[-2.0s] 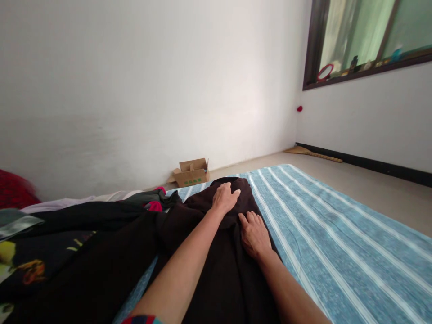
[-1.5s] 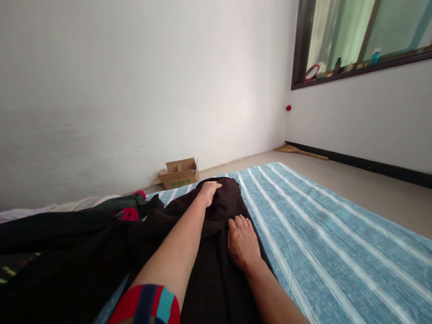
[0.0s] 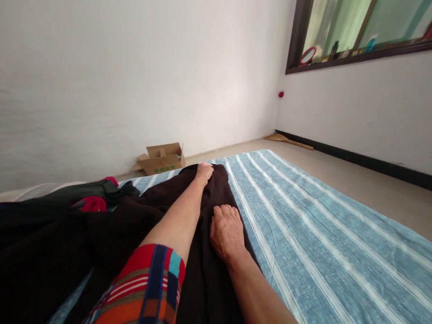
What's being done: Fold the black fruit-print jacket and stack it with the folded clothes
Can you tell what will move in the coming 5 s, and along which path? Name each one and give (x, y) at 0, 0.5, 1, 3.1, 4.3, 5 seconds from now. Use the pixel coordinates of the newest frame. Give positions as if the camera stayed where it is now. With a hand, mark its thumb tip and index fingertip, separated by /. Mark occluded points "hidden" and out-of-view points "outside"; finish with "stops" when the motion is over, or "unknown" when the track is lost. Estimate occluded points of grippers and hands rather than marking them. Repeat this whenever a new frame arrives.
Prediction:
dark brown long-sleeved top: (205, 248) (205, 249) (213, 243) (213, 246) outside hidden
left hand: (214, 161)/(213, 163) (222, 168)/(218, 167) unknown
right hand: (217, 218)/(214, 218) (219, 218)/(220, 218) (235, 233)/(244, 211) (242, 250)/(242, 247) (250, 272)/(262, 274) outside

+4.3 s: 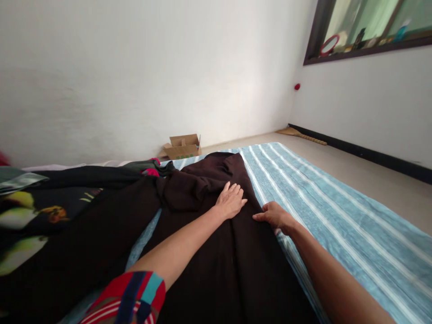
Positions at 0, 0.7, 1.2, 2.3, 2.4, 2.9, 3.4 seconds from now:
dark brown long-sleeved top: (213, 234) (181, 300) outside (124, 303) (124, 303) (197, 222) (188, 224)
left hand: (247, 201)/(244, 195) (279, 274)/(267, 243) unknown
right hand: (255, 218)/(263, 218) (290, 307)/(297, 309) outside (271, 319)/outside (252, 287)/(258, 294) (220, 197)/(222, 185) (222, 198)/(223, 189)

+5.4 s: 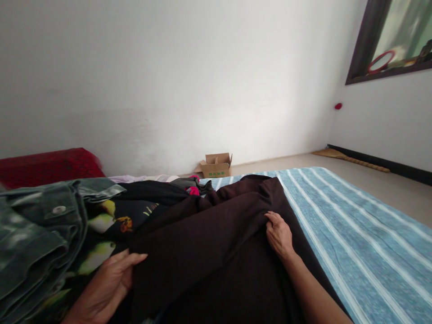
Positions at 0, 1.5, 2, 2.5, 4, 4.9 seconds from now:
dark brown long-sleeved top: (233, 248) (226, 251) (223, 252) (227, 252) (222, 245) (221, 247)
left hand: (151, 258)/(140, 254) (154, 260)/(158, 256) (159, 266)/(161, 261) unknown
right hand: (271, 223)/(264, 216) (274, 224)/(266, 223) (268, 219)/(270, 212) (272, 223)/(272, 210) (273, 231)/(275, 223) (287, 231)/(282, 220)

